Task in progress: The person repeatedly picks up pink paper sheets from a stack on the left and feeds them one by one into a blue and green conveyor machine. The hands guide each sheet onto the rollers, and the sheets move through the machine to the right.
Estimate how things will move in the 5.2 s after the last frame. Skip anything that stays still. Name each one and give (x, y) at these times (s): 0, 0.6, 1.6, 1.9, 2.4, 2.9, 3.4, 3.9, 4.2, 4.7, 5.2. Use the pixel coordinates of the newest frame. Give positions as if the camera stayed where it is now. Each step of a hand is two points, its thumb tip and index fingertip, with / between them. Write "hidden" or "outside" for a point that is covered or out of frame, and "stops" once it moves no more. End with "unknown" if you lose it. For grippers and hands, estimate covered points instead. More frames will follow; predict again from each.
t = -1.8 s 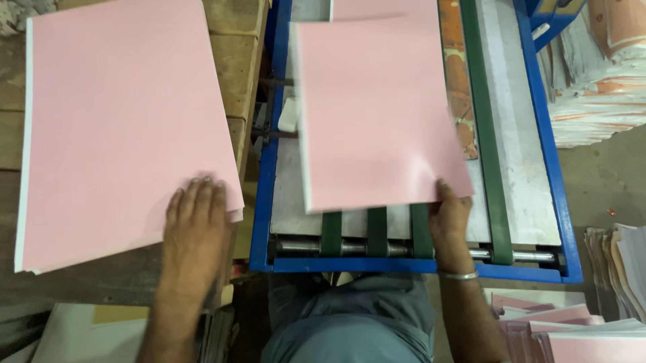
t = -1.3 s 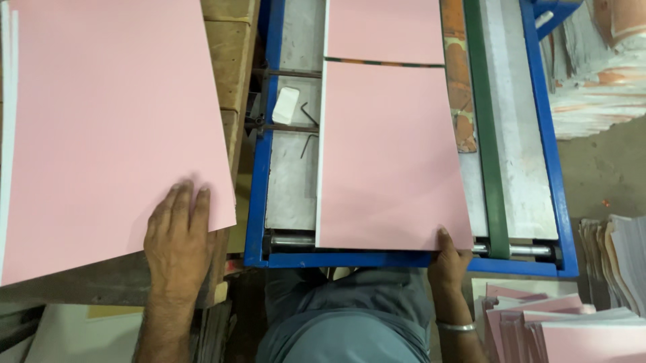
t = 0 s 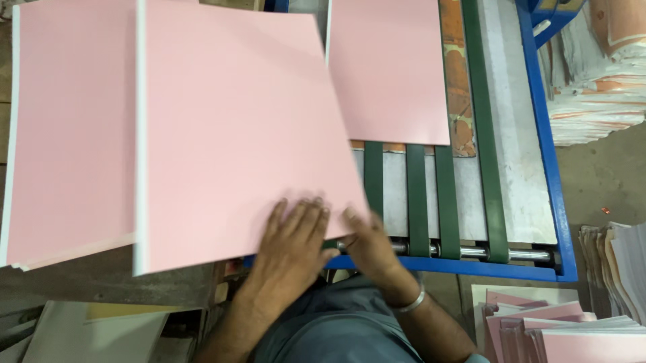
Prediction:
pink paper sheet: (240, 136) (400, 133) (389, 116) (373, 26) (373, 26) (373, 26) (373, 26) (373, 26) (373, 26) hidden hidden
pink paper sheet: (76, 126) (76, 126) (124, 133) (118, 124) (253, 140) (399, 131) (390, 157) (389, 120) (379, 32) stops
pink paper sheet: hidden hidden hidden hidden (96, 129) (96, 129) (127, 130) (126, 138) (77, 159) (216, 145) (395, 147)
left hand: (334, 253)/(323, 207) (224, 208)/(224, 185) (220, 225)/(218, 197) (195, 223)/(195, 190) (328, 252)/(315, 207) (221, 208)/(218, 184) (216, 212)/(217, 193) (222, 219)/(222, 196) (199, 225)/(201, 191) (338, 244)/(324, 196) (256, 201)/(248, 176)
right hand: (349, 212)/(336, 203) (464, 204)/(471, 194) (437, 188)/(430, 184) (423, 205)/(422, 197) (365, 203)/(356, 196) (465, 199)/(471, 192) (453, 236)/(456, 227) (441, 190)/(440, 185) (426, 197)/(419, 191) (352, 196)/(341, 183) (462, 203)/(468, 192)

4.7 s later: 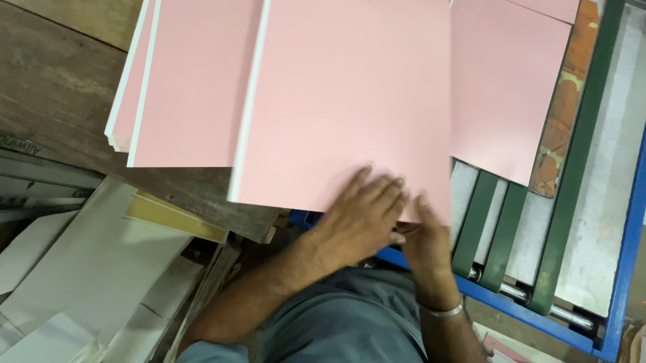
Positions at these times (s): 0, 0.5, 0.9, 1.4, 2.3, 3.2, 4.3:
pink paper sheet: (348, 101) (480, 165) (468, 177) (476, 155) (587, 96) stops
pink paper sheet: (197, 81) (197, 81) (197, 81) (248, 63) (390, 127) (478, 213) (529, 53)
pink paper sheet: hidden hidden hidden hidden (230, 44) (255, 56) (230, 71)
left hand: (398, 239)/(403, 188) (331, 169)/(331, 143) (281, 157)/(287, 128) (281, 163)/(283, 143) (392, 243)/(396, 202) (287, 155)/(286, 136) (269, 166)/(274, 146)
right hand: (424, 198)/(413, 182) (522, 245)/(531, 237) (498, 283)/(509, 275) (500, 245)/(505, 251) (413, 228)/(400, 209) (474, 308)/(473, 300) (478, 239)/(469, 231)

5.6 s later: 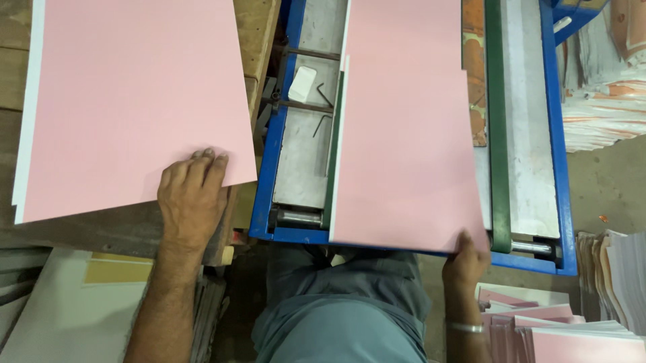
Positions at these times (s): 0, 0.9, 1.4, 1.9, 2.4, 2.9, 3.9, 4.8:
pink paper sheet: (406, 153) (410, 106) (421, 5) (421, 5) (421, 5) (421, 5) (421, 5) hidden
pink paper sheet: (139, 96) (148, 92) (179, 103) (371, 104) (403, 152) (407, 141) (417, 2) (417, 2)
pink paper sheet: hidden hidden (55, 99) (55, 99) (131, 87) (141, 90) (192, 113) (414, 140)
pink paper sheet: hidden hidden hidden hidden hidden hidden (55, 102) (136, 88)
left hand: (225, 169)/(223, 156) (235, 175)/(219, 156) (238, 189)/(240, 159) (268, 185)/(242, 141) (227, 173)/(223, 156) (230, 182)/(224, 173) (272, 211)/(270, 177) (225, 180)/(221, 170)
right hand: (466, 233)/(469, 224) (444, 192)/(437, 187) (395, 213)/(381, 198) (442, 178)/(447, 170) (462, 230)/(469, 220) (458, 218)/(462, 209) (362, 221)/(345, 205) (472, 221)/(478, 212)

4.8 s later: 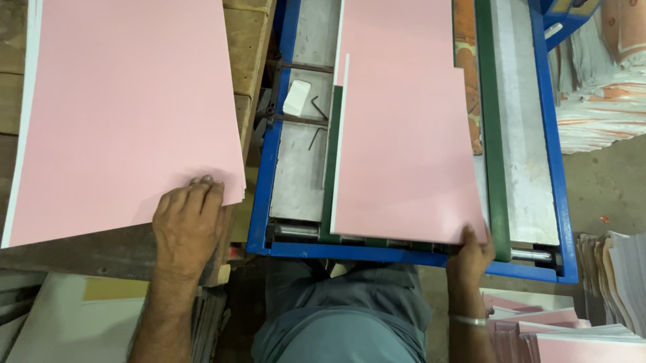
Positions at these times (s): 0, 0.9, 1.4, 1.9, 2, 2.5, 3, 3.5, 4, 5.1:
pink paper sheet: (406, 149) (397, 124) (411, 74) (411, 74) (411, 74) (411, 74) (411, 74) (411, 74) hidden hidden
pink paper sheet: (129, 106) (134, 116) (132, 116) (293, 138) (346, 137) (402, 158) (400, 143) (400, 22) stops
pink paper sheet: hidden hidden hidden (111, 117) (111, 117) (133, 112) (138, 117) (125, 119) (251, 139) (396, 163)
pink paper sheet: hidden hidden hidden hidden hidden hidden hidden hidden (82, 113) (131, 117)
left hand: (220, 193)/(216, 184) (226, 204)/(217, 187) (197, 196)/(197, 168) (293, 231)/(279, 194) (242, 205)/(228, 175) (221, 198)/(219, 180) (218, 203)/(219, 187) (209, 213)/(210, 184) (343, 254)/(334, 206) (217, 191)/(217, 186)
right hand: (470, 226)/(475, 217) (443, 201)/(437, 195) (398, 218)/(386, 206) (402, 199)/(398, 190) (438, 192)/(436, 182) (458, 243)/(460, 235) (454, 214)/(461, 214) (420, 214)/(411, 207) (356, 216)/(345, 209) (458, 243)/(461, 232)

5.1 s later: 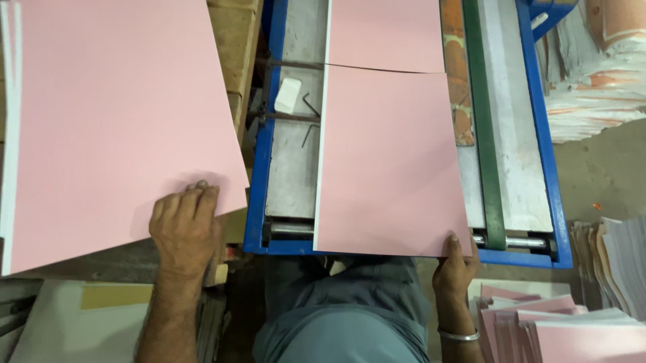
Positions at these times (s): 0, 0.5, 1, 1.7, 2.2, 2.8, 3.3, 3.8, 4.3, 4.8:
pink paper sheet: (390, 158) (390, 125) (377, 14) (377, 14) (377, 14) (377, 14) (377, 14) hidden hidden hidden
pink paper sheet: (121, 121) (124, 124) (147, 133) (381, 122) (391, 170) (387, 126) (383, 28) stops
pink paper sheet: hidden hidden (20, 129) (20, 129) (113, 119) (114, 129) (98, 127) (269, 124) (387, 134) (384, 153)
pink paper sheet: hidden hidden hidden hidden hidden hidden hidden (87, 126) (111, 122) (112, 121)
left hand: (213, 193)/(212, 188) (212, 207)/(216, 189) (234, 208)/(231, 179) (219, 196)/(217, 172) (219, 198)/(213, 178) (209, 207)/(214, 185) (178, 191)/(175, 166) (293, 217)/(275, 177) (218, 191)/(214, 172) (221, 191)/(214, 170)
right hand: (455, 236)/(457, 225) (440, 201)/(434, 196) (381, 219)/(368, 206) (452, 188)/(459, 178) (452, 254)/(452, 246) (436, 199)/(432, 198) (394, 213)/(383, 203) (397, 188)/(391, 178) (463, 204)/(471, 195) (455, 238)/(459, 226)

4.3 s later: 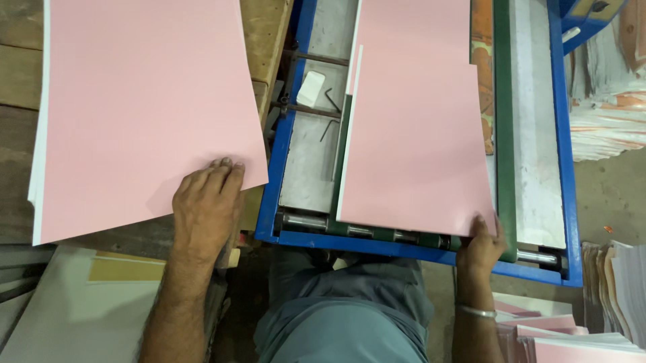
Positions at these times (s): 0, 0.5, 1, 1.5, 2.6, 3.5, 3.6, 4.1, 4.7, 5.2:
pink paper sheet: (417, 141) (415, 162) (428, 135) (461, 3) (461, 3) (461, 3) (461, 3) hidden hidden hidden
pink paper sheet: (146, 106) (147, 105) (160, 106) (158, 113) (414, 185) (460, 93) stops
pink paper sheet: hidden hidden hidden hidden (155, 79) (160, 72) (164, 75) (163, 81) (286, 103) (437, 150)
left hand: (240, 183)/(239, 164) (243, 183)/(239, 162) (242, 186)/(234, 165) (232, 182)/(229, 164) (241, 182)/(233, 159) (234, 179)/(219, 165) (233, 176)/(217, 162) (237, 187)/(224, 165) (346, 226)/(336, 186) (244, 159)/(236, 141)
right hand: (481, 218)/(489, 209) (470, 251)/(474, 240) (455, 211)/(451, 203) (411, 229)/(402, 215) (466, 279)/(465, 273) (459, 225)/(456, 219) (457, 236)/(454, 227) (450, 248)/(444, 239) (380, 181)/(373, 172) (487, 222)/(494, 213)

